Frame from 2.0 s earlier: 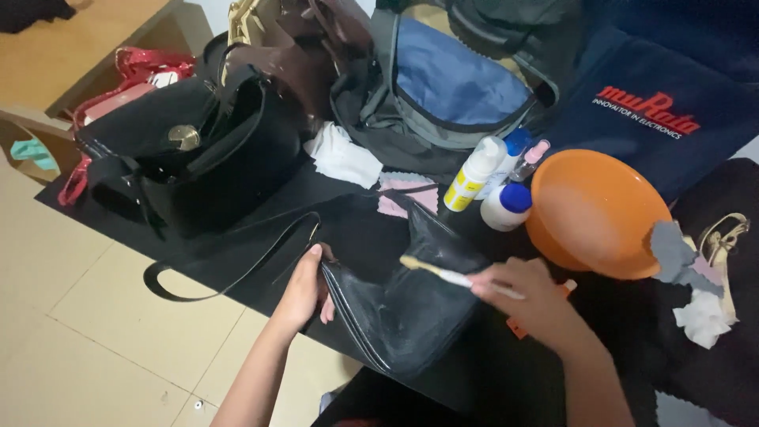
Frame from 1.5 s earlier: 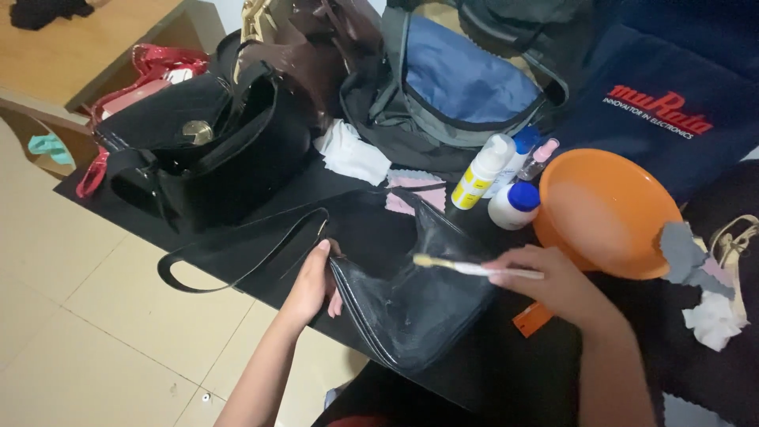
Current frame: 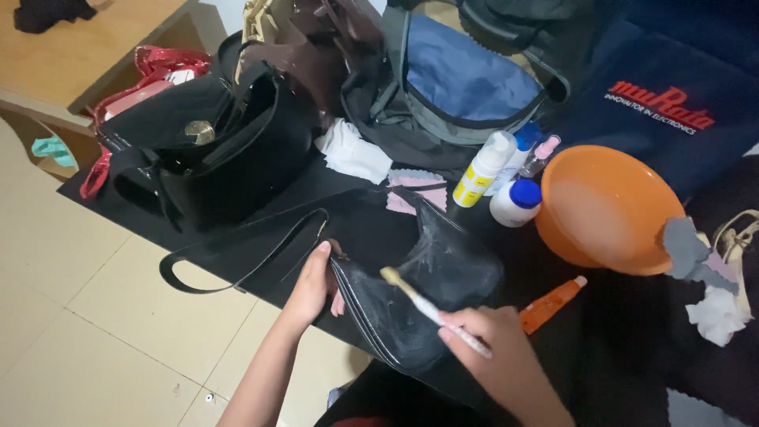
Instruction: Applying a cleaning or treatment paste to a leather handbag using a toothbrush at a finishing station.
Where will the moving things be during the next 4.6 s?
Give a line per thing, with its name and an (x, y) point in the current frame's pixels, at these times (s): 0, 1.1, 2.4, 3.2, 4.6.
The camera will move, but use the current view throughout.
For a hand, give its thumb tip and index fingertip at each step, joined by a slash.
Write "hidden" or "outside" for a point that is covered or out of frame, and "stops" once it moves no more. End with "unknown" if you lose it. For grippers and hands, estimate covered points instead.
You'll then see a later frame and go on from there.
white and yellow toothbrush: (434, 313) (438, 332) (407, 333) (458, 330) (520, 308)
right hand: (449, 328)/(443, 326) (452, 350)/(448, 345) (406, 355)/(408, 354) (471, 355)/(461, 350) (527, 349)/(518, 337)

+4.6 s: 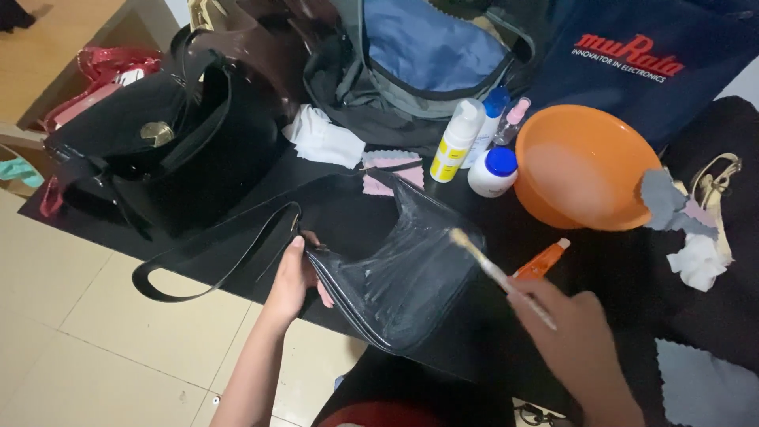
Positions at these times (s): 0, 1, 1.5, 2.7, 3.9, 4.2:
white and yellow toothbrush: (502, 278) (499, 332) (526, 300) (416, 364) (422, 340) (416, 334)
right hand: (512, 318)/(502, 307) (524, 353)/(503, 340) (539, 333)/(520, 331) (449, 388)/(440, 375) (446, 367)/(440, 351) (440, 360)/(432, 349)

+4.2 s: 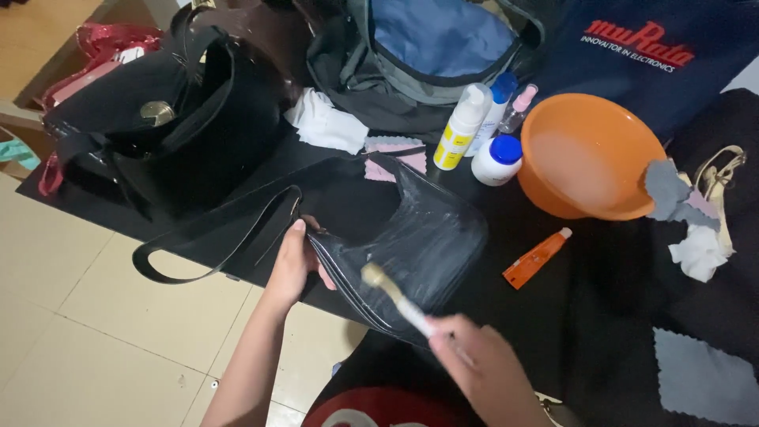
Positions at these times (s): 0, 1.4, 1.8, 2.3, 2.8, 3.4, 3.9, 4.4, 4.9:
white and yellow toothbrush: (417, 318) (463, 282) (450, 320) (470, 318) (498, 298) (472, 345) (467, 345) (445, 362) (458, 344)
right hand: (441, 344)/(433, 333) (480, 307)/(467, 299) (489, 335)/(466, 315) (503, 337)/(482, 326) (524, 321)/(503, 311) (512, 366)/(490, 348) (489, 378)/(479, 362) (475, 378)/(456, 370) (485, 362)/(467, 355)

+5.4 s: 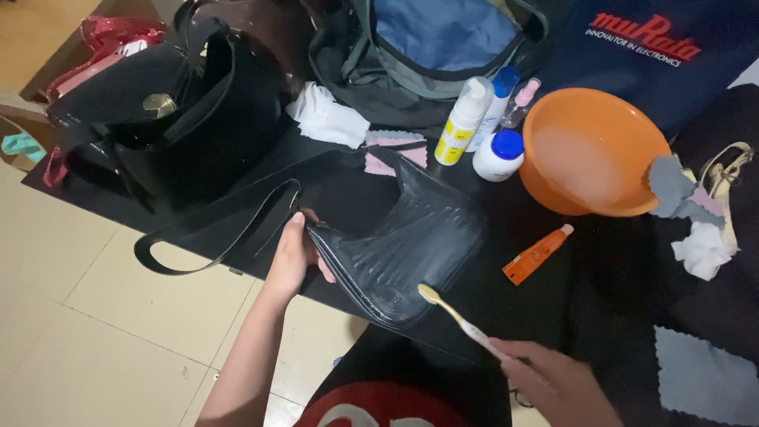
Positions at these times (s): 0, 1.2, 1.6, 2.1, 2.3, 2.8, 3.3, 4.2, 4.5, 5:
white and yellow toothbrush: (477, 334) (527, 268) (533, 270) (535, 255) (516, 240) (489, 234) (487, 224) (469, 212) (479, 211) (467, 201)
right hand: (506, 376)/(486, 352) (550, 295)/(537, 278) (560, 290)/(545, 270) (557, 274)/(543, 253) (540, 265)/(528, 247) (515, 262)/(502, 242) (510, 248)/(498, 228) (494, 230)/(483, 217) (500, 220)/(490, 211) (484, 207)/(474, 199)

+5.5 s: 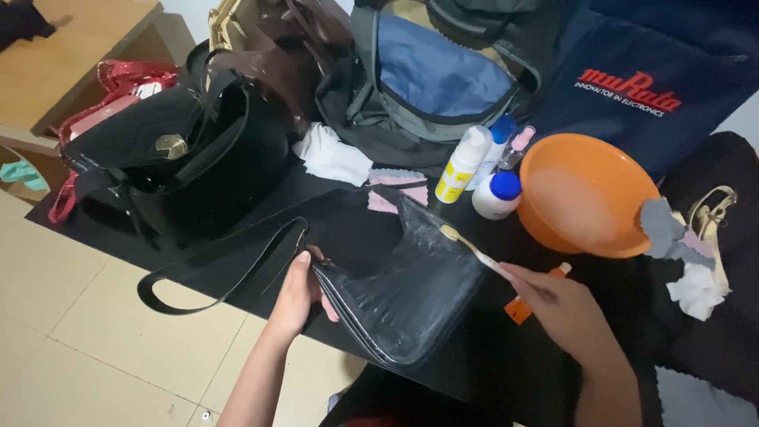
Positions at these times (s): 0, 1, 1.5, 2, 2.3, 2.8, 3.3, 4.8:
white and yellow toothbrush: (496, 266) (504, 323) (488, 326) (473, 330) (468, 308) (513, 311) (538, 321) (544, 320)
small black leather shoulder bag: (402, 291) (446, 302) (480, 317) (423, 318) (410, 295) stops
left hand: (306, 250)/(328, 271) (353, 253)/(372, 274) (400, 338)/(377, 287) (319, 292)/(340, 290) (312, 248)/(331, 262) (316, 253)/(338, 272) (309, 252)/(336, 267) (316, 251)/(338, 268)
right hand: (516, 276)/(501, 264) (529, 350)/(526, 325) unknown

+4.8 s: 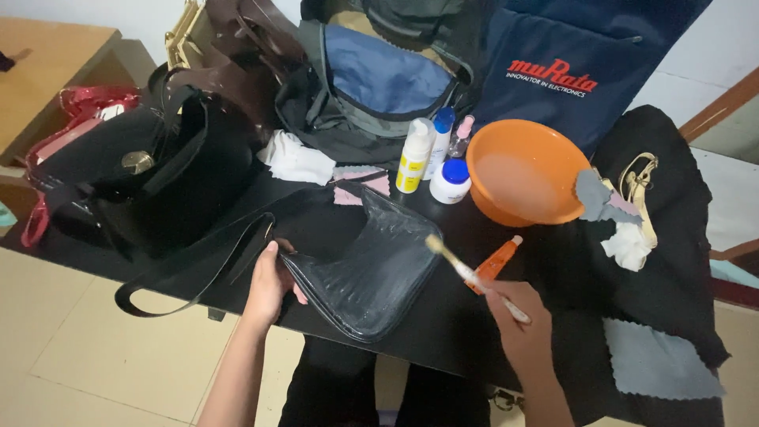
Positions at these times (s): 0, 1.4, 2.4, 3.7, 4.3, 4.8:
white and yellow toothbrush: (476, 279) (461, 248) (437, 262) (416, 238) (414, 221) (409, 191)
right hand: (492, 295)/(482, 285) (476, 260)/(470, 248) (454, 273)/(452, 273) (435, 253)/(441, 256) (430, 221)/(430, 224) (419, 191)/(419, 192)

